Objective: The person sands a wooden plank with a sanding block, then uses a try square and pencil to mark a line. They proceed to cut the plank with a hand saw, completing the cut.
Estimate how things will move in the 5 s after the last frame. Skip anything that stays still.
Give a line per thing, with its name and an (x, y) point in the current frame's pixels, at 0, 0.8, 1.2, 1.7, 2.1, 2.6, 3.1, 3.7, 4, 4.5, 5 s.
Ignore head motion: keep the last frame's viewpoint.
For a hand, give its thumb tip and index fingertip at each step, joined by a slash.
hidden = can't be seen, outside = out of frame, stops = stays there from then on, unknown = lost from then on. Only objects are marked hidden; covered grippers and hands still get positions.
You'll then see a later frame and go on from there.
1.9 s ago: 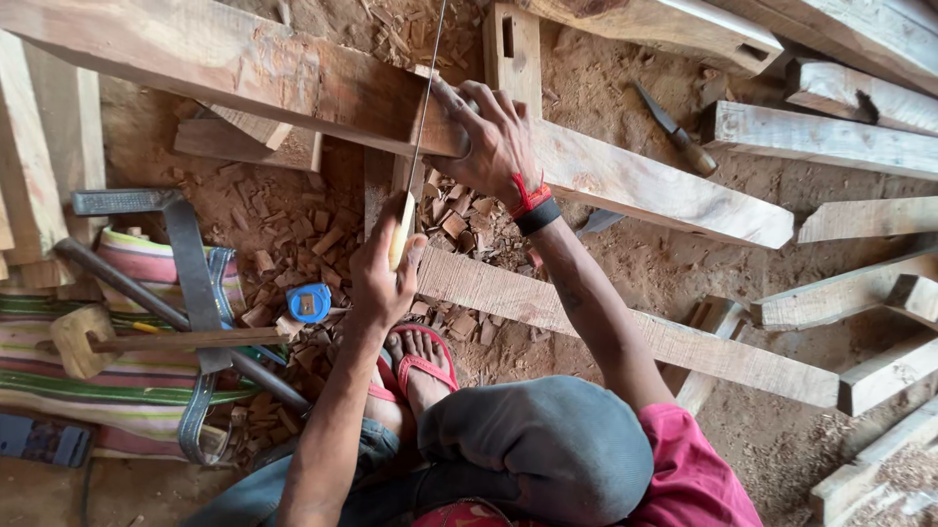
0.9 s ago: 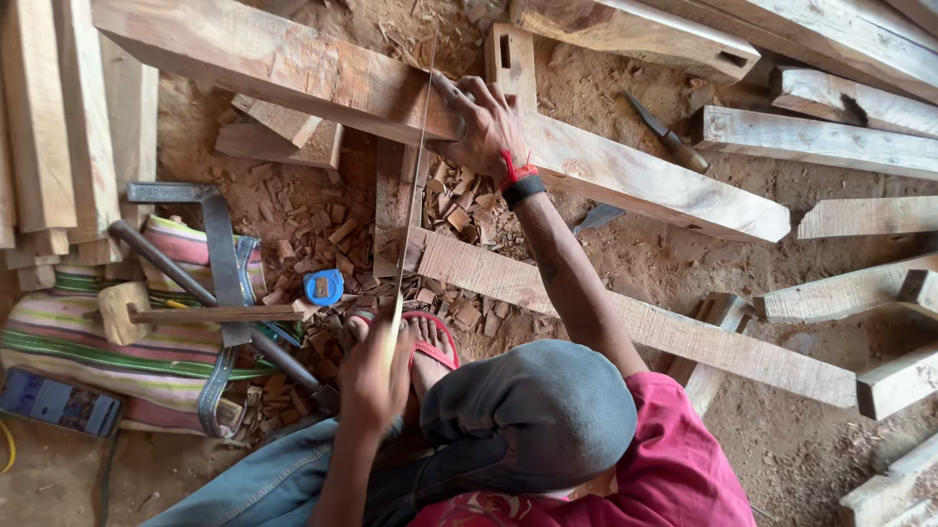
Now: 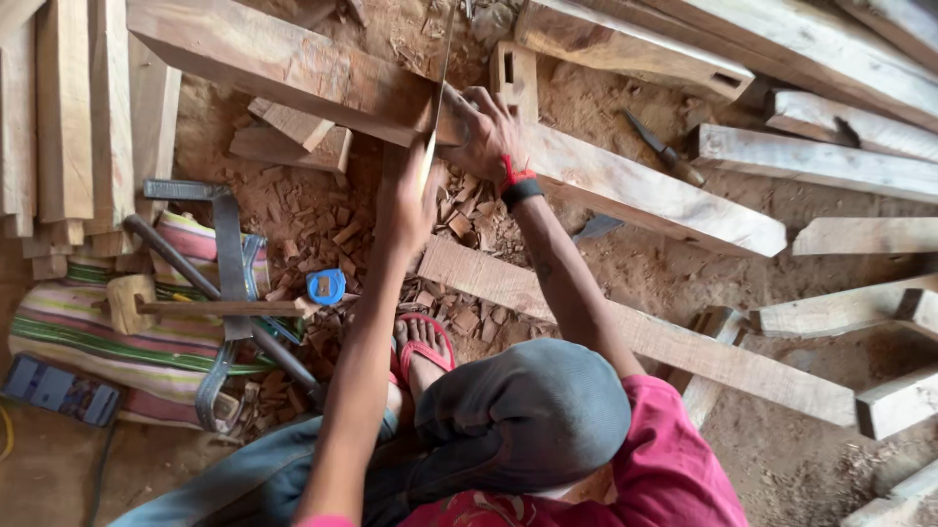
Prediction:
hand saw with yellow handle: (438, 95) (431, 65) (397, 258) (400, 254) (456, 130) (404, 263) (433, 129) (445, 99) (414, 247) (397, 246) (397, 244)
long thick wooden plank: (447, 120) (429, 95) (416, 99) (431, 100) (449, 103) (435, 118) (440, 121) (449, 123) (442, 117) (440, 110) (438, 109)
left hand: (432, 173)/(421, 144) (425, 167)/(421, 135) (390, 404)/(375, 352) (397, 395)/(379, 341) (426, 203)/(422, 165) (392, 413)/(383, 391) (424, 229)/(416, 197) (438, 152)/(437, 114) (400, 369)/(395, 335) (385, 374)/(377, 336) (388, 373)/(376, 334)
right hand: (434, 151)/(442, 74) (431, 123)/(442, 59) (424, 117)/(433, 51) (434, 115)/(438, 50) (456, 143)/(457, 76) (432, 156)/(444, 83) (435, 151)/(443, 82) (453, 144)/(453, 85) (448, 136)/(450, 83) (431, 139)/(435, 69) (432, 131)/(438, 60)

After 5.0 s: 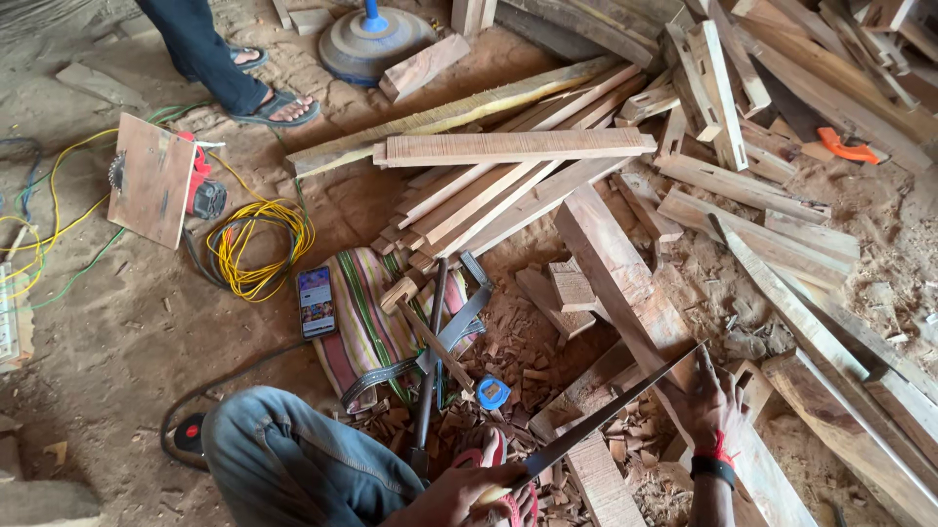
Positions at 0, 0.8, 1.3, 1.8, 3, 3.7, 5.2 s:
hand saw with yellow handle: (586, 427) (585, 424) (589, 425) (585, 425) (583, 468) (583, 468) (606, 424)
left hand: (503, 512)/(524, 472) (508, 502)/(521, 463) (508, 504)/(524, 466) (513, 515)/(524, 457) (493, 464)/(497, 471) (489, 475)/(484, 456) (555, 478)/(571, 450)

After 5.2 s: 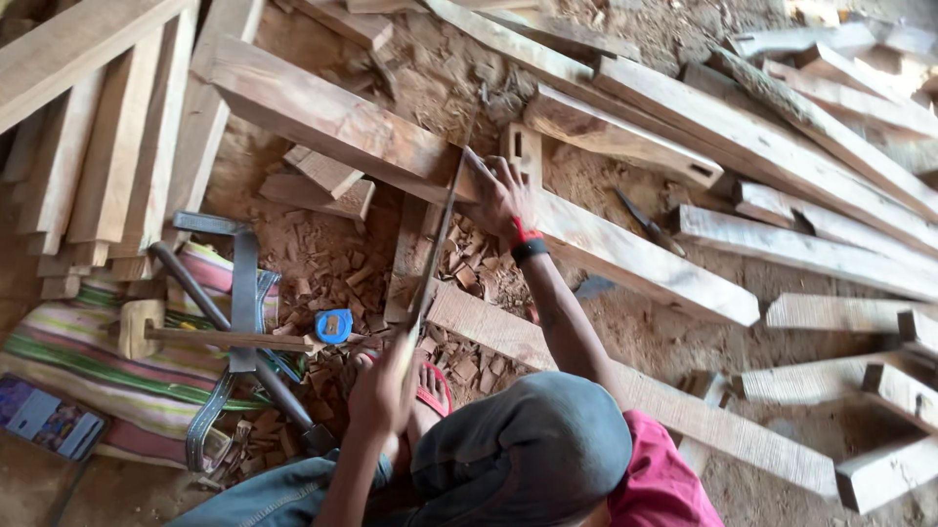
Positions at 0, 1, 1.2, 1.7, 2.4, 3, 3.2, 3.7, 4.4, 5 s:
hand saw with yellow handle: (432, 263) (467, 160) (424, 283) (420, 299) (411, 328) (465, 155) (464, 150) (459, 173) (466, 139) (468, 128)
long thick wooden plank: (462, 179) (469, 183) (461, 181) (460, 184) (463, 182) (474, 199) (465, 186) (464, 181) (472, 184) (476, 184)
left hand: (420, 349)/(417, 316) (450, 246)/(449, 218) (400, 400)/(393, 376) (398, 447)/(389, 421) (387, 484)/(384, 457) (454, 228)/(444, 184) (455, 228)/(435, 178) (444, 265)/(437, 228) (449, 221)/(445, 194) (444, 226)/(441, 201)

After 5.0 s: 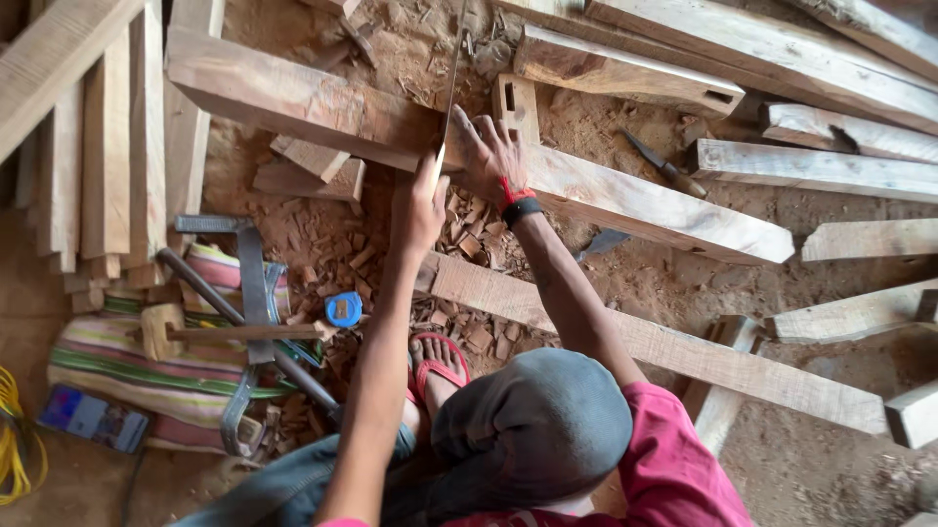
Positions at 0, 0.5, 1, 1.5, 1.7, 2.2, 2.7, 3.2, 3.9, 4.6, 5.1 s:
hand saw with yellow handle: (453, 85) (412, 283) (406, 298) (417, 267) (422, 252) (426, 229) (454, 98) (458, 91) (461, 52) (462, 56) (442, 151)
long thick wooden plank: (466, 146) (460, 151) (460, 152) (454, 142) (456, 138) (457, 134) (460, 131) stops
left hand: (438, 195)/(432, 170) (401, 421)/(384, 395) (393, 427)/(382, 397) (409, 431)/(395, 397) (421, 399)/(411, 369) (421, 366)/(417, 346) (445, 191)/(439, 156) (450, 180)/(443, 153) (454, 151)/(447, 120) (456, 132)/(451, 104) (424, 206)/(415, 183)
right hand: (438, 181)/(457, 100) (443, 179)/(465, 95) (448, 190)/(463, 110) (457, 182)/(463, 98) (455, 176)/(461, 92) (458, 170)/(460, 95) (453, 163)/(458, 88) (476, 162)/(481, 102) (461, 157)/(462, 94) (461, 147)/(462, 91) (461, 145)/(461, 91)

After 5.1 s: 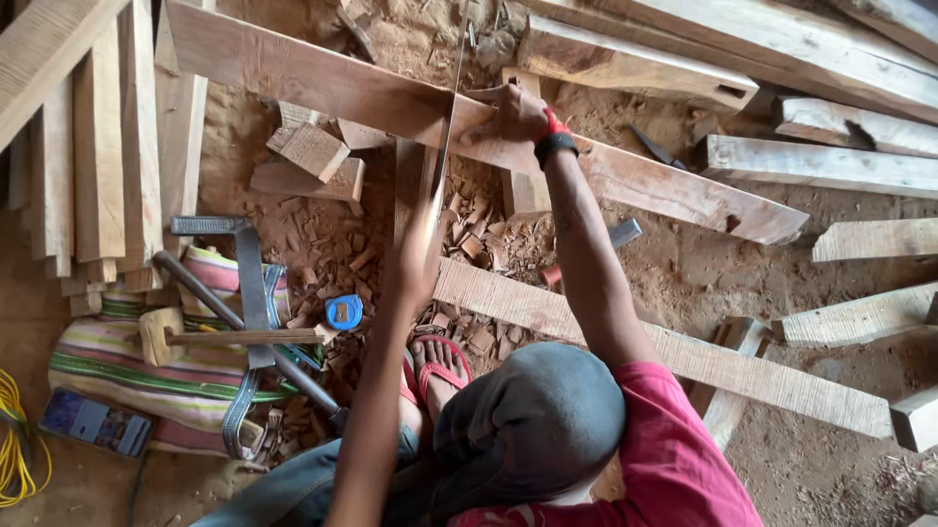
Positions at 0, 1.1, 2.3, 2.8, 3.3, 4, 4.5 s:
hand saw with yellow handle: (444, 154) (430, 229) (423, 244) (423, 244) (423, 244) (458, 219) (460, 216)
left hand: (426, 210)/(416, 185) (423, 378)/(408, 348) (175, 266)/(111, 230) (435, 338)/(412, 289) (418, 357)/(387, 308) (430, 362)/(400, 321) (456, 345)/(452, 309)
right hand: (464, 144)/(464, 87) (469, 134)/(470, 83) (470, 134)/(473, 90) (457, 142)/(460, 99) (449, 144)/(459, 92) (466, 142)/(489, 87) (457, 139)/(484, 84)

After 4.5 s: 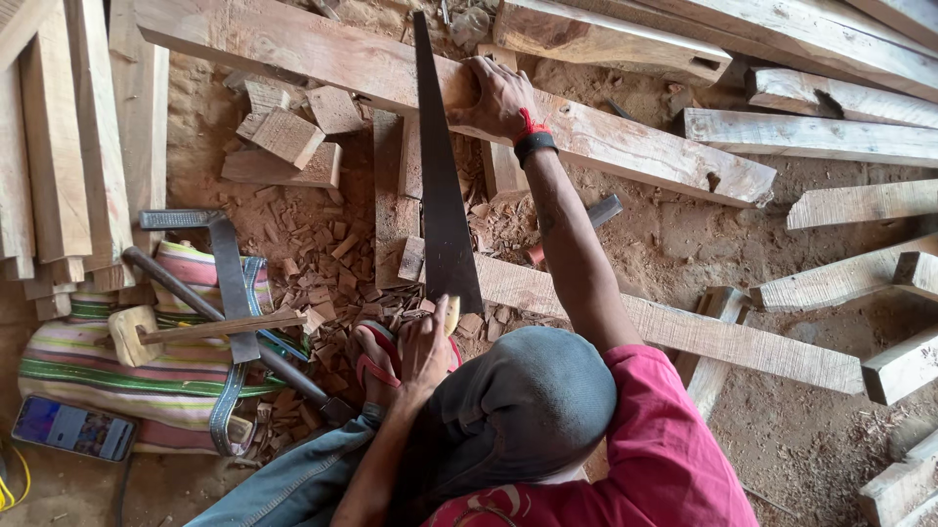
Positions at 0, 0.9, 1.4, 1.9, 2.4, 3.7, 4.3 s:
hand saw with yellow handle: (441, 198) (423, 121) (409, 229) (422, 132) (436, 37) (431, 47) (414, 141)
left hand: (444, 329)/(438, 293) (416, 233)/(408, 199) (402, 366)/(395, 342) (417, 228)/(404, 192) (429, 117)/(423, 77) (425, 140)/(419, 106) (412, 221)/(400, 187)
right hand: (434, 118)/(459, 60) (452, 144)/(466, 74) (445, 128)/(458, 64) stops

